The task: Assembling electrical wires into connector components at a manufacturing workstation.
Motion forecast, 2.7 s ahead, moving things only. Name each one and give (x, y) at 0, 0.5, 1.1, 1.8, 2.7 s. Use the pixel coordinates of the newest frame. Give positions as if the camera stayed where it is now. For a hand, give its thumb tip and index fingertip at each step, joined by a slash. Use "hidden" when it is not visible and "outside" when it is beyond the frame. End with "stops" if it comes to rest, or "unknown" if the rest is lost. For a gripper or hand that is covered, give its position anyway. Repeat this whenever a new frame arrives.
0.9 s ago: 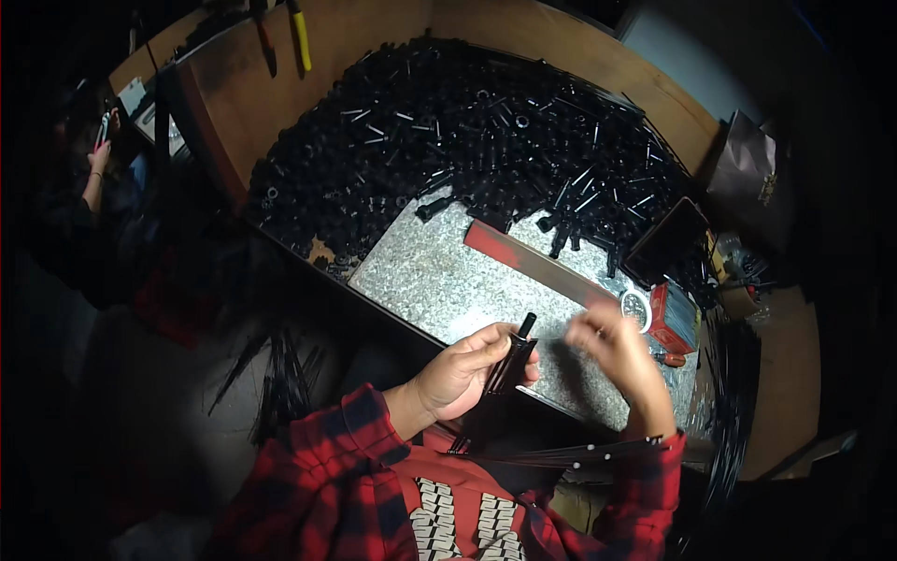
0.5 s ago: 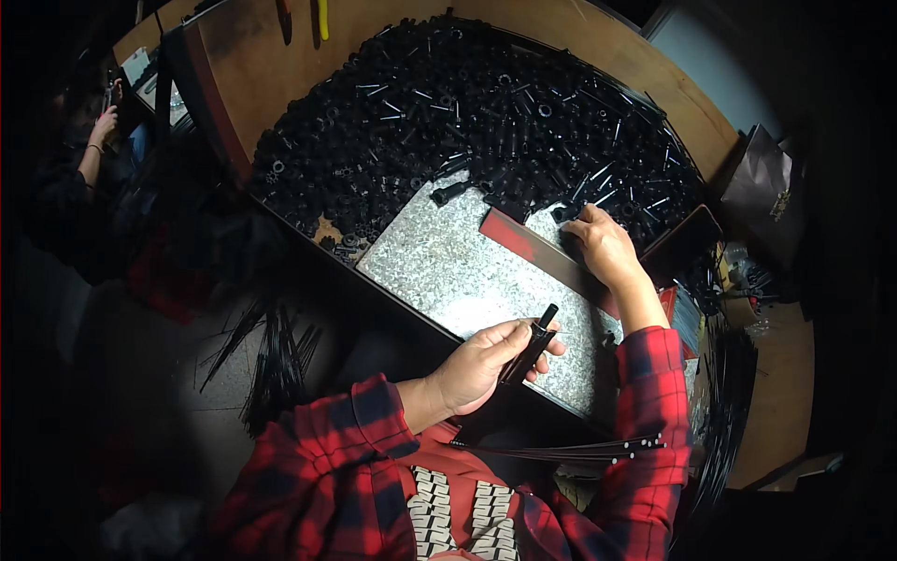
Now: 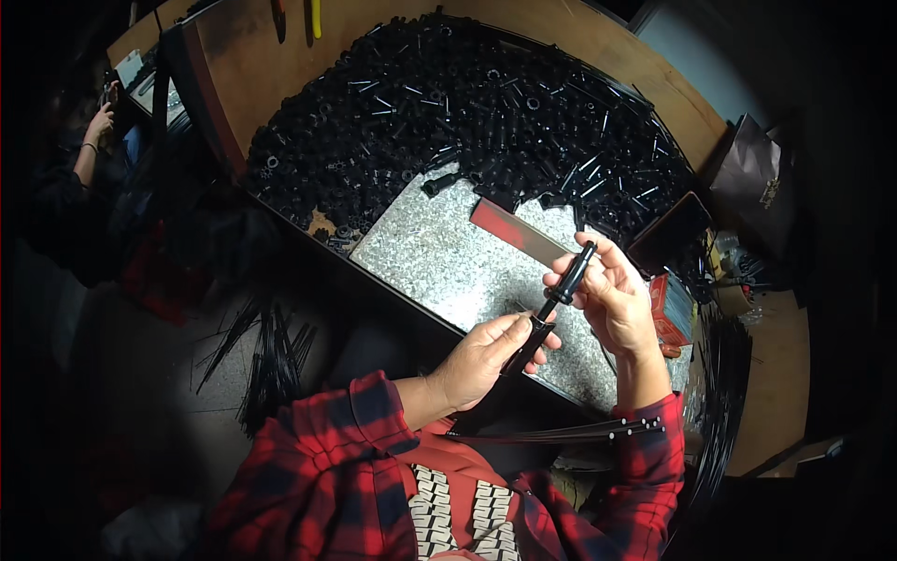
black plastic tubular connector: (573, 273) (562, 296) (557, 295) (553, 297) (542, 290)
left hand: (525, 317)/(555, 319) (529, 328)/(555, 338) (523, 321)/(554, 335) (525, 325)/(551, 342) (514, 316)/(545, 320)
right hand: (592, 264)/(578, 235) (564, 292)/(577, 267) (562, 288)/(562, 257) (546, 282)/(564, 268) (522, 340)/(532, 310)

